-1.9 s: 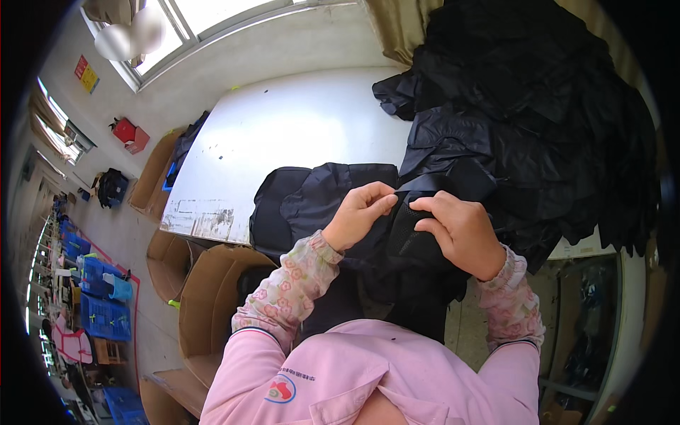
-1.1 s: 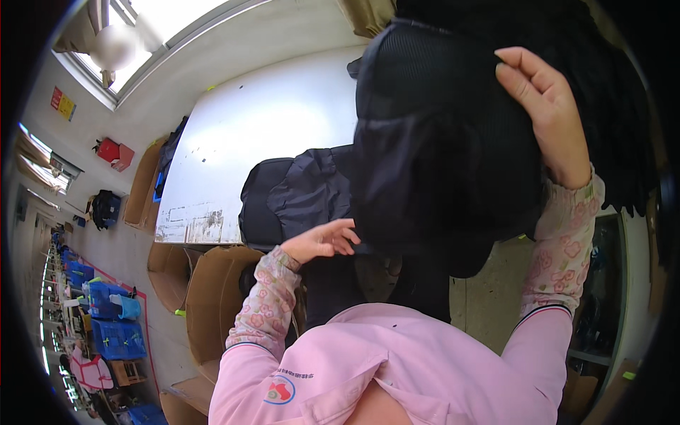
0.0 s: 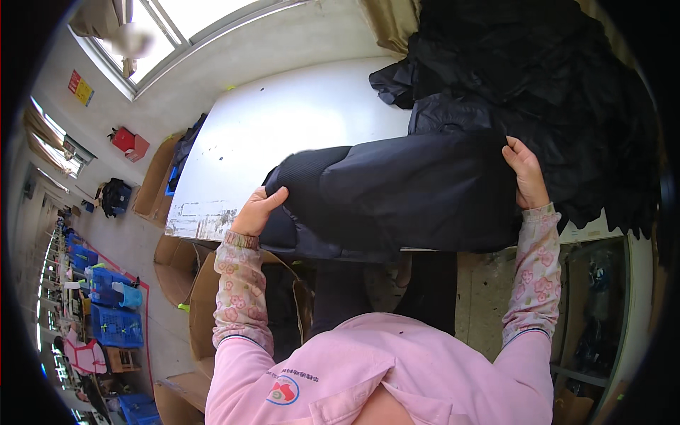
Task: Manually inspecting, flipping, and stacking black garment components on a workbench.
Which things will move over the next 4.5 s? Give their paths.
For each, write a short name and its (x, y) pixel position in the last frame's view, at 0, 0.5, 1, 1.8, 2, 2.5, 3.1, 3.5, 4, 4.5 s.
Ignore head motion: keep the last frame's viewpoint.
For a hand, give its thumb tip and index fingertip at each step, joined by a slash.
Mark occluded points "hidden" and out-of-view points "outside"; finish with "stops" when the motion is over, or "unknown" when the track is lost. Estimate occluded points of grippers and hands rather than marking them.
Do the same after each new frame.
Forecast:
black fabric panel with mesh ends: (393, 197) (350, 170) (339, 193) (333, 192) stops
black fabric panel with mesh ends: (452, 115) (452, 115) (452, 115) (452, 115) (452, 115) (443, 134) (491, 142) (500, 149) (516, 154) (520, 230)
left hand: (284, 184)/(296, 181) (266, 179)/(275, 184) (320, 202)/(314, 181) (370, 252)/(371, 219) (315, 209)/(306, 189) (318, 212)/(306, 190) (431, 237)/(419, 165) (453, 220)/(417, 135) (380, 141)/(392, 132) (408, 242)/(425, 221)
right hand: (492, 154)/(487, 146) (392, 79)/(381, 48) (384, 212)/(397, 203) (381, 166)/(385, 151) (363, 217)/(366, 190) (420, 182)/(433, 159) (494, 91)/(495, 73) (438, 101)/(439, 76) (416, 206)/(444, 162) (461, 133)/(456, 130)

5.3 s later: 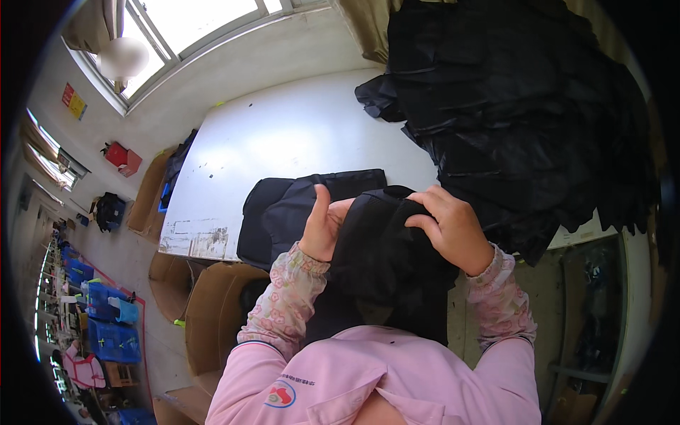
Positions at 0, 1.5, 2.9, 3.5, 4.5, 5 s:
black fabric panel with mesh ends: (391, 255) (349, 246) (318, 224) (302, 218) stops
left hand: (352, 196)/(377, 199) (249, 217)/(291, 193) (315, 217)/(309, 197) unknown
right hand: (412, 220)/(415, 200) (452, 203)/(456, 196) (371, 238)/(383, 228) (385, 154)/(387, 149) (447, 119)/(439, 106) (492, 180)/(484, 178)

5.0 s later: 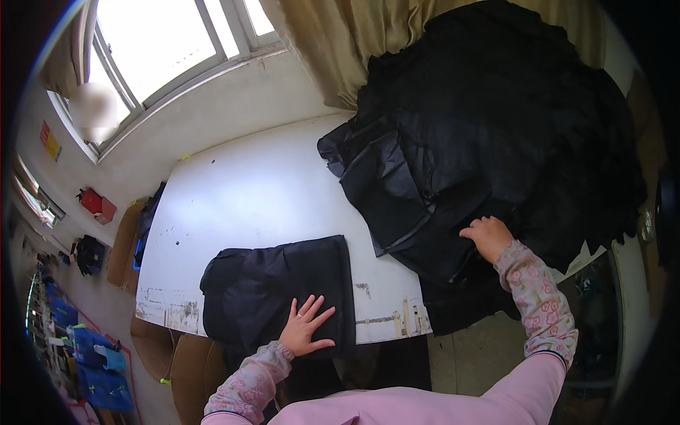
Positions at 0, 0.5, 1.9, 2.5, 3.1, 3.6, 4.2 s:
black fabric panel with mesh ends: (441, 202) (421, 238) (376, 285) (391, 341) (358, 354) (373, 323) (330, 265)
left hand: (336, 345)/(334, 311) (337, 338)/(336, 304) (320, 292)/(322, 267) (361, 392)/(387, 362) (321, 299)/(337, 291) (302, 290)/(312, 279) (335, 323)/(354, 304)
right hand: (473, 237)/(463, 235) (449, 282)/(425, 239) (342, 320)/(354, 288) (388, 263)/(388, 248) (371, 333)/(371, 317) (405, 289)/(408, 276) (391, 225)/(383, 230)

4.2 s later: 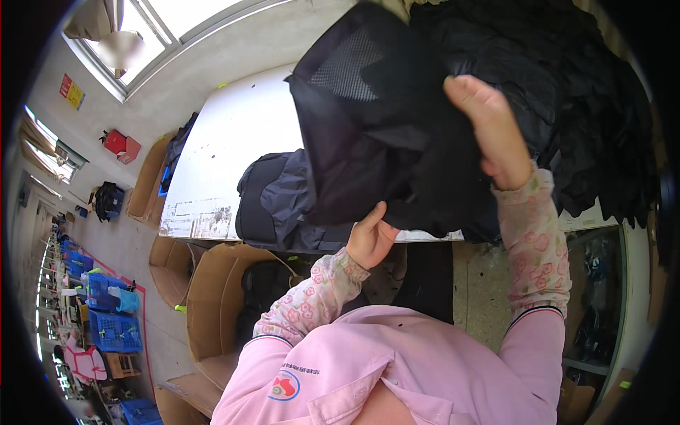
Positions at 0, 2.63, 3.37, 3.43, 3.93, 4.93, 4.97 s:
black fabric panel with mesh ends: (388, 133) (316, 194) (303, 194) stops
black fabric panel with mesh ends: (497, 109) (497, 109) (497, 109) (497, 109) (510, 116) (343, 136) (351, 139)
left hand: (381, 203)/(398, 189) (349, 228)/(346, 195) (361, 240)/(360, 208) (360, 241)/(359, 208) (362, 224)/(358, 191) (355, 133)/(365, 121) (357, 136)/(367, 124)
right hand: (447, 87)/(439, 95) (368, 193)/(381, 194) (362, 201)/(363, 174) (368, 189)/(368, 168) (493, 148)/(492, 147) (386, 176)/(400, 144) (378, 185)/(390, 158)

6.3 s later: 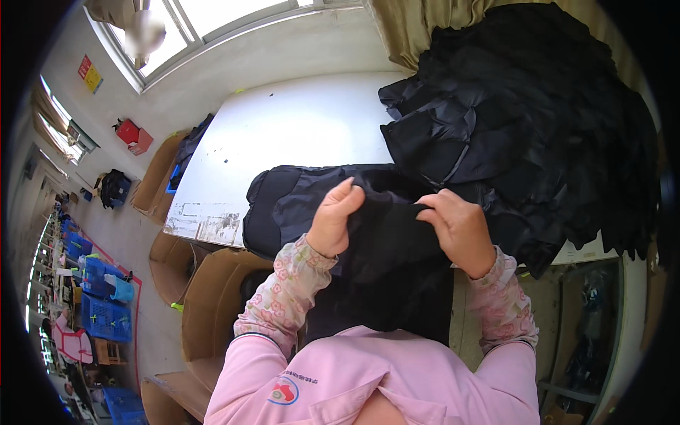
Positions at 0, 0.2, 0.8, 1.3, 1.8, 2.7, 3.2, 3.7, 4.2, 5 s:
black fabric panel with mesh ends: (388, 250) (381, 252) (426, 183) (394, 228) (420, 180) (315, 191) (322, 213) stops
black fabric panel with mesh ends: hidden hidden hidden hidden hidden (483, 146) (483, 146) (485, 137) (406, 160) (431, 235)
left hand: (360, 187)/(371, 183) (345, 179)/(356, 167) (367, 251)/(394, 245) (360, 237)/(393, 241) (291, 188)/(299, 182) (239, 180)/(238, 176) unknown
right hand: (424, 214)/(426, 204) (436, 210)/(439, 203) (519, 106)/(500, 100) (443, 189)/(448, 187) (511, 134)/(479, 102) (392, 198)/(401, 167) (413, 210)/(416, 190) (463, 138)/(463, 135) (487, 99)/(490, 100) (505, 163)/(499, 153)

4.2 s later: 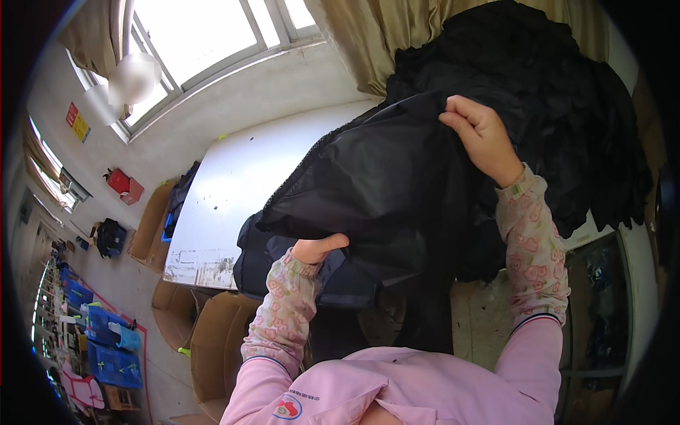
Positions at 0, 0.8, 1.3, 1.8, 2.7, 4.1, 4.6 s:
black fabric panel with mesh ends: (377, 191) (413, 256) (379, 270) (377, 277) (407, 252) (370, 242) (391, 239)
left hand: (339, 238)/(345, 208) (368, 279)/(378, 258) (350, 267)/(366, 245) (318, 218)/(328, 216) (322, 239)/(330, 244) (359, 258)/(360, 238) (276, 262)/(302, 252)
right hand: (444, 118)/(449, 118) (473, 176)/(466, 167) (438, 208)/(438, 184) (407, 244)/(407, 230) (430, 200)/(432, 190) (416, 218)/(422, 215) (486, 153)/(483, 155)

